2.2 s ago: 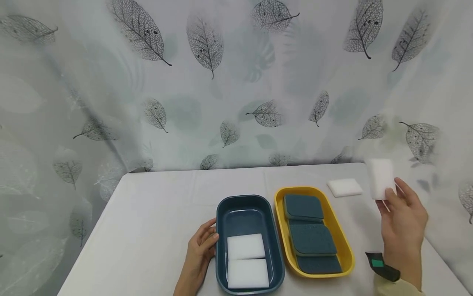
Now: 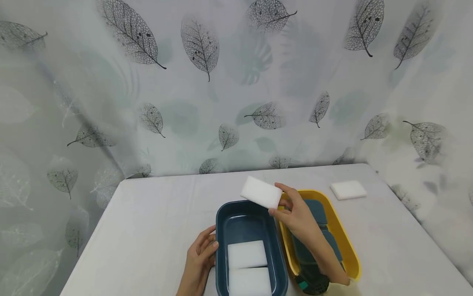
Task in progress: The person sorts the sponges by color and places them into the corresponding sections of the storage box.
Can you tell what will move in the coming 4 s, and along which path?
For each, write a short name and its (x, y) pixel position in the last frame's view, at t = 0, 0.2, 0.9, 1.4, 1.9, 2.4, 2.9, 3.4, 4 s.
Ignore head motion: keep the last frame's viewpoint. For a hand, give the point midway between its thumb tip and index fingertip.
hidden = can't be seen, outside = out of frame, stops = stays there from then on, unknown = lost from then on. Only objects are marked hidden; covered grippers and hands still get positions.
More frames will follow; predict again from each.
white sponge: (262, 193) (254, 197) (247, 209) (246, 221) (241, 228) (241, 230) (241, 231) (240, 235) (236, 228)
right hand: (275, 197) (270, 200) (259, 210) (256, 223) (252, 232) (253, 233) (253, 234) (253, 236) (271, 235)

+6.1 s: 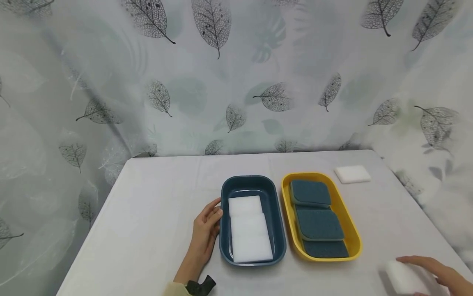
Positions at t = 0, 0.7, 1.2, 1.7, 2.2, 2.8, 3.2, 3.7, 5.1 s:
white sponge: (406, 278) (335, 225) (282, 209) (250, 218) (245, 211) (246, 214) stops
right hand: (400, 268) (333, 224) (279, 210) (248, 216) (241, 212) (242, 215) (242, 215) (242, 215) (356, 171)

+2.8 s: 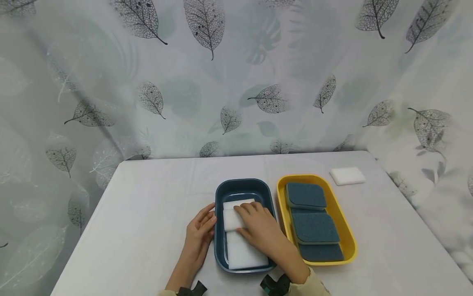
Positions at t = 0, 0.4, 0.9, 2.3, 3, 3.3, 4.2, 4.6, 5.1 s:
right hand: (237, 219) (237, 219) (237, 219) (351, 173) (377, 173) (381, 175) (364, 178) (358, 179) (354, 180)

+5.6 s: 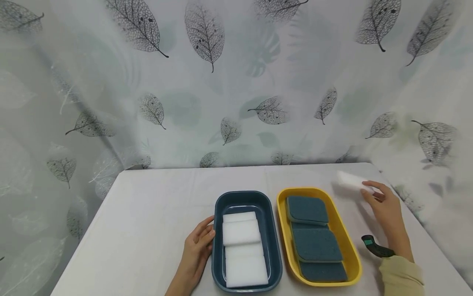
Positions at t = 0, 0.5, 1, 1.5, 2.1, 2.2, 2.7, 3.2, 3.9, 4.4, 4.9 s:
white sponge: (353, 183) (358, 168) (307, 181) (272, 204) (254, 216) (255, 218) (247, 245) (243, 256) (242, 253) (242, 253) hidden
right hand: (365, 186) (372, 174) (324, 186) (286, 210) (268, 214) (267, 217) (263, 253) (252, 261) (248, 257) (249, 258) unknown

